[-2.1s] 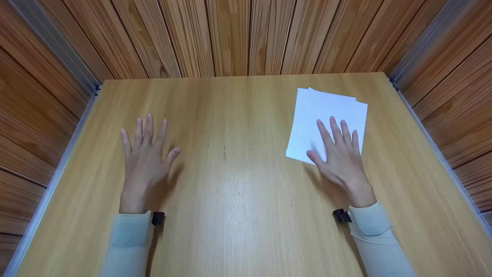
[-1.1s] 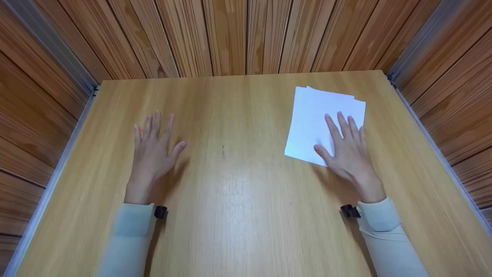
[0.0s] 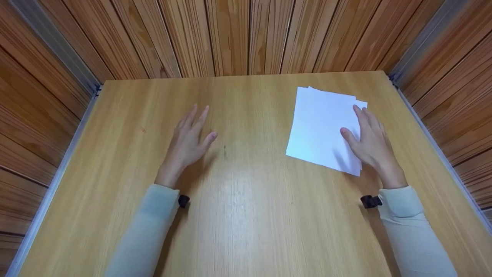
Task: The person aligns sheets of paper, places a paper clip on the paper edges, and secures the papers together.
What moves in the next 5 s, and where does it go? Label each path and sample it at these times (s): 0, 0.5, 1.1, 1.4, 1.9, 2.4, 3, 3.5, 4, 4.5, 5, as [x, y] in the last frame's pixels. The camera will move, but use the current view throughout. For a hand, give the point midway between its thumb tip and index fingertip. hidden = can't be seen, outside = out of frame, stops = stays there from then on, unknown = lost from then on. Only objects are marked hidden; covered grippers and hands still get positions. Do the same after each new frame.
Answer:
stack of white paper sheets: [327, 129] [327, 129] [327, 129] [327, 129] [327, 129] [327, 129] [326, 128] [327, 129] [325, 128] [321, 128] [313, 128]
right hand: [352, 118] [359, 112] [364, 112] [364, 111] [363, 113] [360, 115] [356, 122] [354, 123] [353, 123] [349, 123] [341, 122]

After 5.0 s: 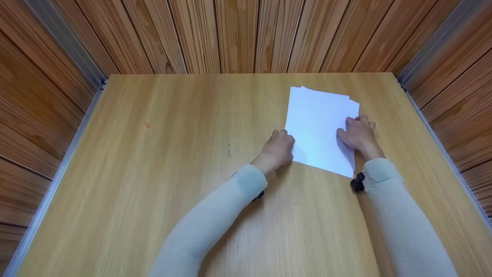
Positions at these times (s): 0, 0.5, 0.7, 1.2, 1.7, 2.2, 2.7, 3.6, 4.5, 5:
stack of white paper sheets: [319, 129] [313, 128] [310, 128] [303, 128] [295, 128] [286, 129] [277, 130] [267, 132] [258, 133] [258, 133]
left hand: [294, 149] [289, 148] [286, 148] [279, 149] [270, 149] [262, 150] [254, 153] [241, 158] [232, 163] [234, 163]
right hand: [348, 124] [340, 123] [337, 122] [329, 122] [321, 122] [312, 121] [304, 122] [294, 124] [284, 123] [284, 123]

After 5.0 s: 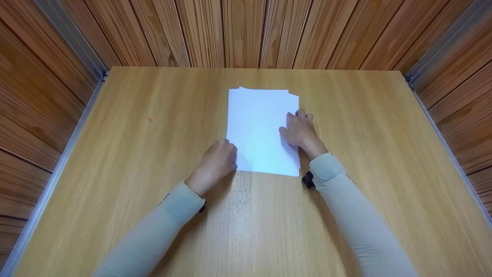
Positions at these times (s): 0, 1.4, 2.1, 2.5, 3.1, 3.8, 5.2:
left hand: [237, 160] [236, 142] [230, 126] [229, 122] [228, 120] [227, 117] [233, 120]
right hand: [289, 120] [302, 118] [309, 118] [310, 120] [310, 121] [310, 120] [305, 118]

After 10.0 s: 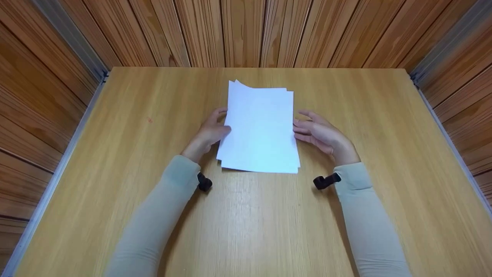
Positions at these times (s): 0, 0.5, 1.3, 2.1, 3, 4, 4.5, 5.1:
stack of white paper sheets: [260, 128] [260, 129] [259, 128] [257, 121] [261, 114] [264, 101] [264, 93] [265, 91]
left hand: [234, 118] [234, 120] [232, 119] [229, 115] [231, 108] [230, 100] [227, 97] [228, 96]
right hand: [301, 118] [301, 119] [301, 120] [300, 119] [302, 109] [305, 99] [308, 95] [310, 94]

